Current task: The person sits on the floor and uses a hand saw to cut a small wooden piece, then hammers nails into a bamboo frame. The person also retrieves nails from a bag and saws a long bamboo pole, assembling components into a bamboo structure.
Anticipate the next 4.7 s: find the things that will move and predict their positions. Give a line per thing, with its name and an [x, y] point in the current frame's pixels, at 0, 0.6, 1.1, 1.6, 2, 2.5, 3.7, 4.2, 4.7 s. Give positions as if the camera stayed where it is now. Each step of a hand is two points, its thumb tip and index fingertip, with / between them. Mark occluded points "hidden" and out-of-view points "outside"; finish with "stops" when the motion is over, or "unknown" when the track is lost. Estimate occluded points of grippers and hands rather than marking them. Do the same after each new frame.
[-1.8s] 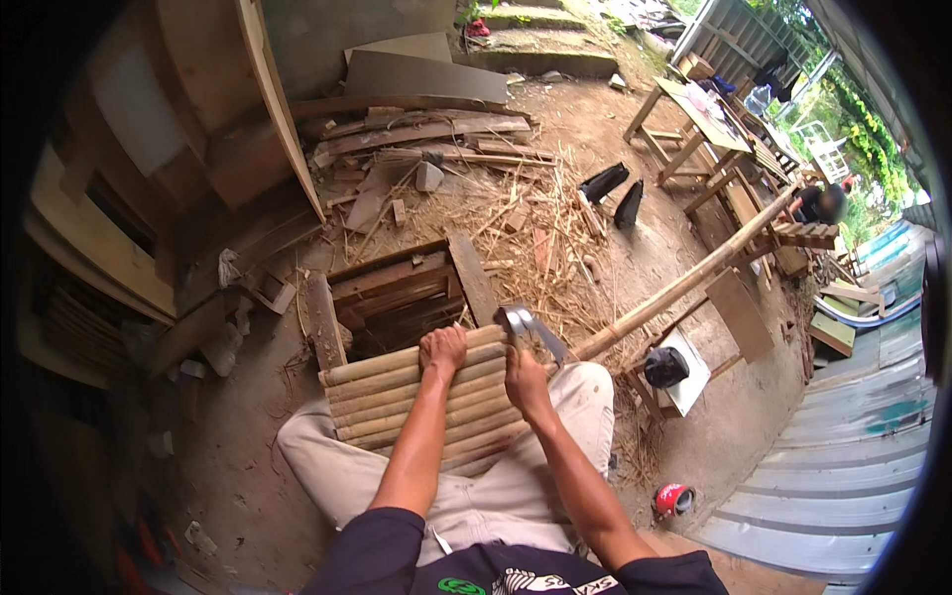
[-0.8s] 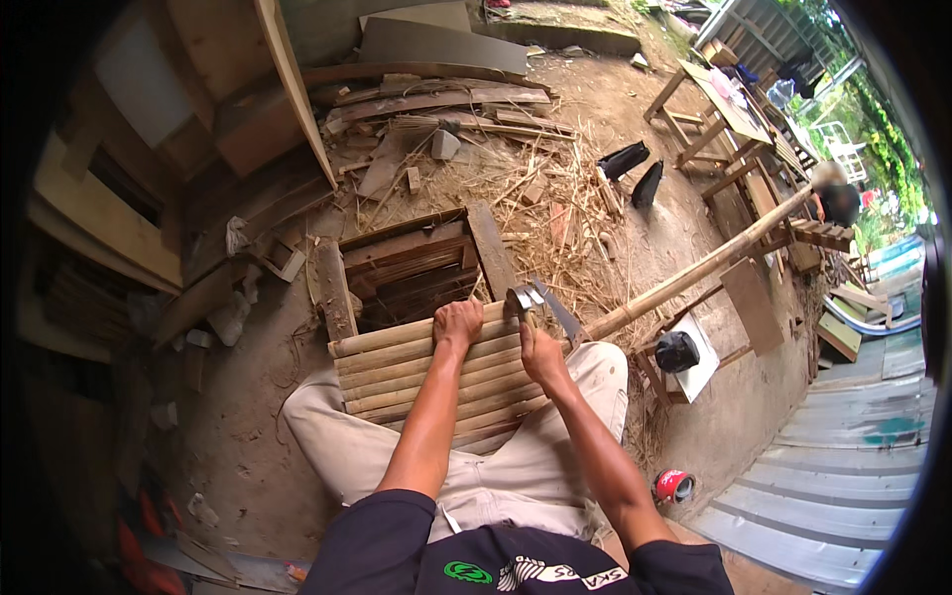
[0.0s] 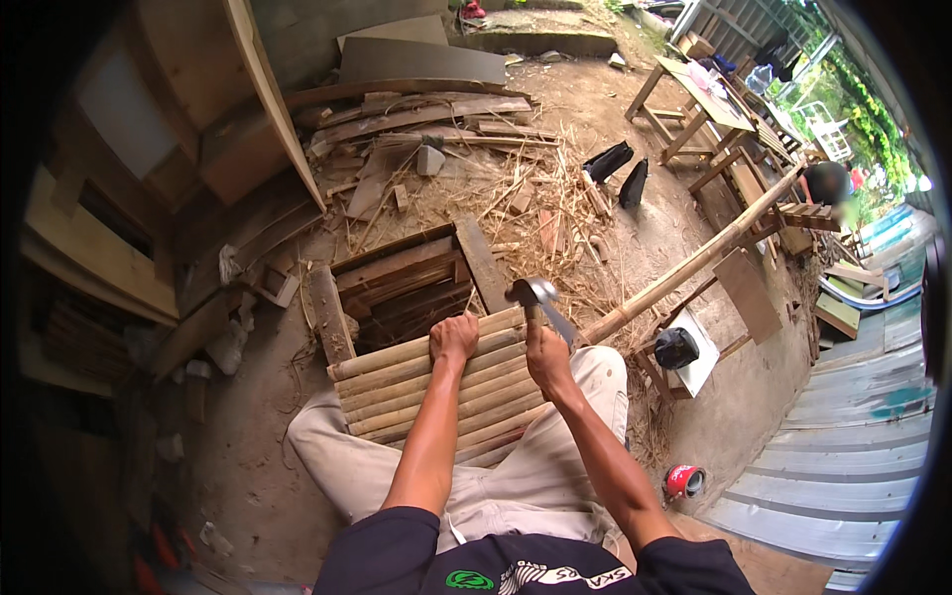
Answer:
claw hammer with wooden handle: [533, 311] [537, 325] [526, 327] [523, 329] [518, 335] [504, 348] [505, 360] stops
left hand: [469, 311]/[463, 329] [471, 315]/[465, 327] [467, 310]/[461, 330] [470, 312]/[462, 332] [461, 313]/[450, 334] [449, 304]/[447, 319] [667, 336]/[667, 344] [659, 315]/[661, 323] [657, 315]/[658, 325]
right hand: [533, 325]/[530, 344] [529, 331]/[535, 343] [528, 331]/[531, 349] [522, 337]/[527, 351] [512, 346]/[516, 352] [496, 372]/[510, 369] [639, 379]/[637, 381] [659, 357]/[664, 357] [676, 353]/[676, 353]

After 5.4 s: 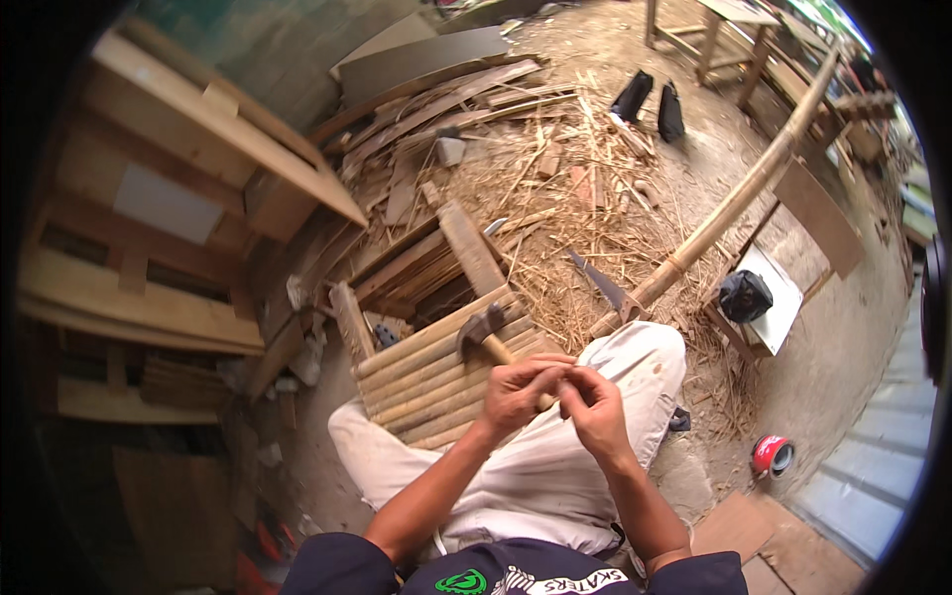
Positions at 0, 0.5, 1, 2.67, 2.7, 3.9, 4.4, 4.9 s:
claw hammer with wooden handle: [495, 347] [511, 337] [441, 365] [374, 373] [371, 369] [372, 361] [377, 367] [381, 364]
left hand: [552, 369]/[564, 364] [379, 407]/[376, 404] [367, 381]/[368, 375] [387, 367]/[383, 363] [386, 366]/[382, 362] [382, 357]/[394, 370] [380, 358]/[393, 367] [379, 354]/[396, 360]
right hand: [561, 383]/[557, 373] [516, 354]/[530, 338] [446, 364]/[455, 379] [377, 380]/[392, 376] [375, 378]/[391, 374] [378, 370]/[391, 367] [381, 374]/[388, 367] [386, 369]/[403, 363]

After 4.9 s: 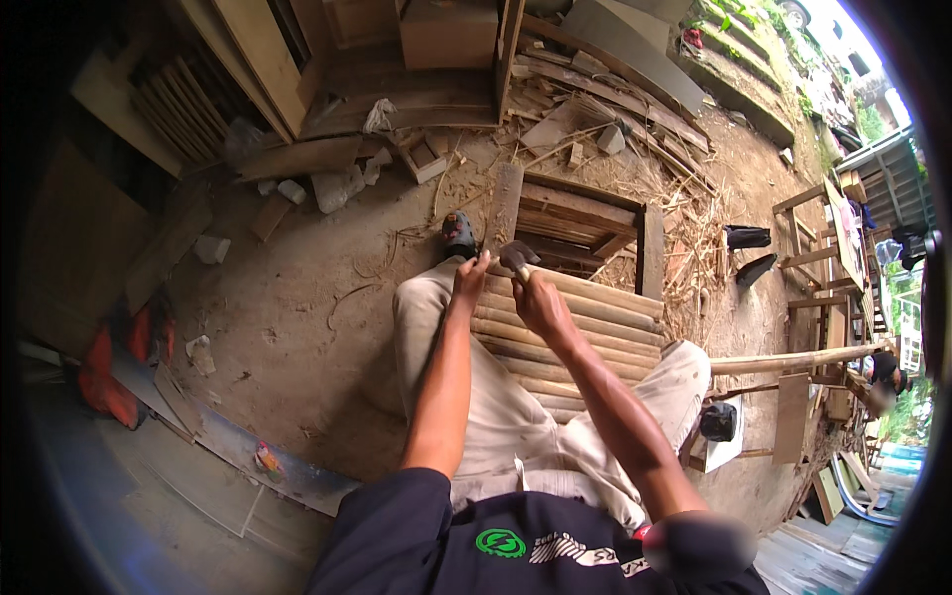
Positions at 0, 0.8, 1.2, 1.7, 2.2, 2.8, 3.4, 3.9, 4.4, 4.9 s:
claw hammer with wooden handle: [522, 271] [582, 350] [580, 347] [578, 346] [581, 345] [582, 351] [580, 372] [575, 373] [561, 323] [722, 407]
left hand: [484, 250]/[484, 266] [468, 259]/[466, 250] [458, 254]/[460, 250] [485, 267]/[474, 245] [501, 275]/[494, 249] [541, 266]/[537, 259] [618, 305]/[616, 283] [601, 313]/[610, 293] [559, 277]/[555, 285] [710, 357]/[702, 369]
right hand: [515, 277]/[529, 283] [564, 356]/[570, 365] [558, 351]/[568, 368] [567, 352]/[572, 354] [574, 360]/[587, 355] [585, 370]/[606, 368] [659, 347]/[650, 348] [582, 376]/[589, 380] [564, 350]/[562, 341] [711, 398]/[701, 399]

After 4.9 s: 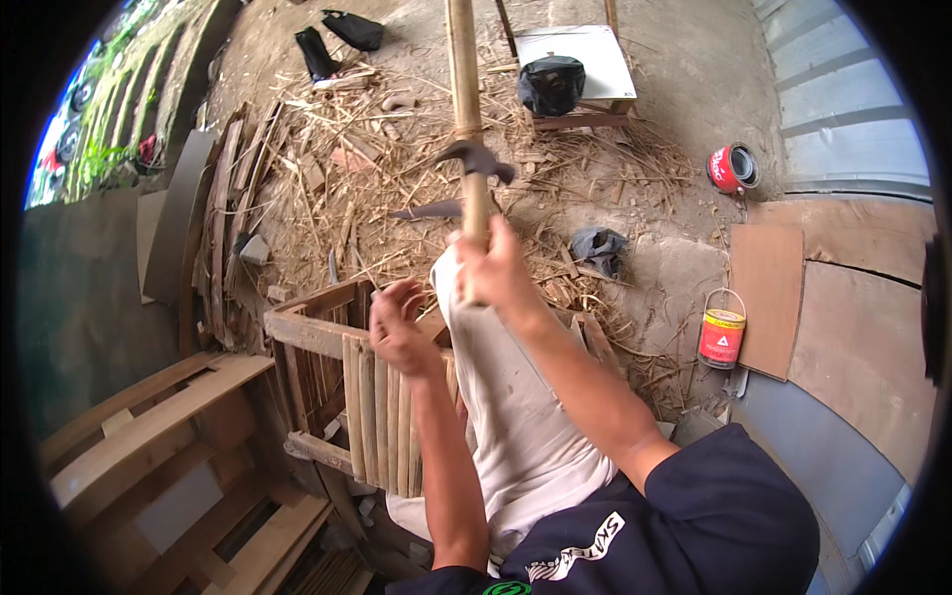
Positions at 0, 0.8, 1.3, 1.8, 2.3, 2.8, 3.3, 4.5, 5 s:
claw hammer with wooden handle: [474, 201] [558, 265] [558, 265] hidden hidden hidden hidden hidden hidden
hand saw with wooden handle: [437, 210] [437, 210] [437, 210] [448, 221] [359, 236] [295, 218] [286, 351] [347, 424] [358, 401]
long bamboo pole: [464, 82] [464, 82] [434, 127] [409, 139] [315, 157] [234, 186] [184, 322] [275, 507] [278, 507]
left hand: [374, 300]/[402, 285] [393, 299]/[388, 296] [392, 312]/[393, 310] [401, 309]/[399, 308] [401, 298]/[396, 297] [313, 321]/[323, 307] [294, 390]/[304, 380] [343, 457]/[339, 451] [346, 466]/[343, 462]
right hand: [453, 241]/[467, 233] [515, 239]/[531, 218] [465, 183]/[508, 165] [464, 194]/[495, 192] [384, 195]/[410, 213] [328, 179]/[357, 205] [307, 321]/[338, 335] [404, 387]/[417, 392] [429, 358]/[441, 365]

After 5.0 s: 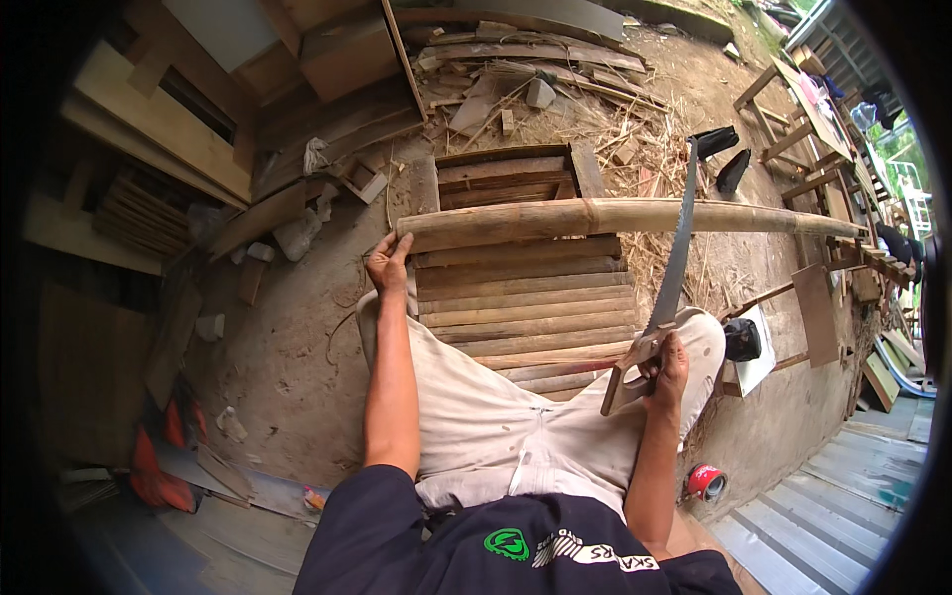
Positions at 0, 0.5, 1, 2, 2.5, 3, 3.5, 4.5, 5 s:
hand saw with wooden handle: [669, 290] [653, 270] [654, 277] [613, 188] [591, 161] [596, 159] [597, 168] [597, 170] [634, 188]
long bamboo pole: [632, 216] [619, 216] [625, 212] [586, 216] [561, 210] [554, 213] [560, 216] [550, 214] [606, 216]
left hand: [408, 235]/[404, 228] [394, 243]/[410, 253] [379, 238]/[401, 231] [382, 248]/[425, 240] [430, 238]/[437, 241] [442, 243]/[443, 244] [436, 247]/[438, 245] [424, 250]/[429, 244] [400, 243]/[411, 247]
right hand: [675, 333]/[661, 342] [660, 314]/[648, 322] [658, 321]/[647, 328] [610, 224]/[614, 224] [592, 197]/[598, 200] [599, 205]/[605, 205] [597, 211]/[603, 213] [598, 206]/[602, 207] [620, 216]/[627, 223]

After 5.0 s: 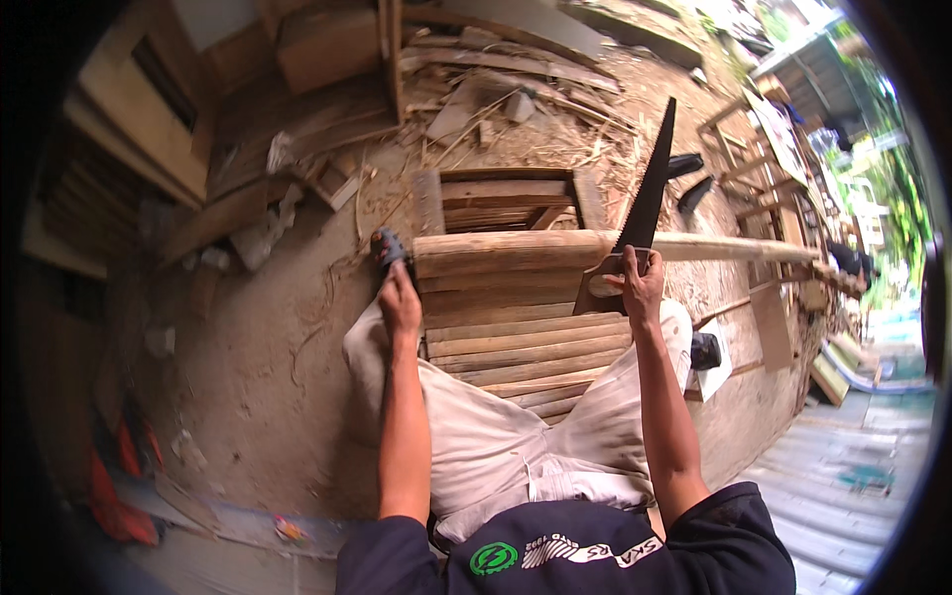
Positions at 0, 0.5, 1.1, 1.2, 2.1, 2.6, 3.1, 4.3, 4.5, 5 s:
hand saw with wooden handle: [640, 223] [671, 319] [671, 308] [689, 283] [682, 324] [636, 314] [638, 310] [640, 304] [637, 287] [638, 304]
long bamboo pole: [610, 247] [675, 242] [675, 241] [673, 244] [682, 244] [668, 244] [667, 245] [667, 248] [663, 248] [671, 246]
left hand: [398, 263]/[404, 266] [594, 250]/[576, 210] [599, 235]/[563, 225] [599, 235]/[564, 233] [592, 225]/[569, 222] [590, 229]/[571, 228] [596, 233]/[575, 232] [593, 232]/[578, 239] stops
right hand: [627, 250]/[629, 254] [667, 354]/[663, 338] [668, 365]/[661, 357] [685, 363]/[678, 345] [675, 375]/[685, 356] [637, 364]/[639, 357] [642, 364]/[639, 374] [644, 342]/[641, 354] [646, 347]/[642, 358] [646, 350]/[640, 357]

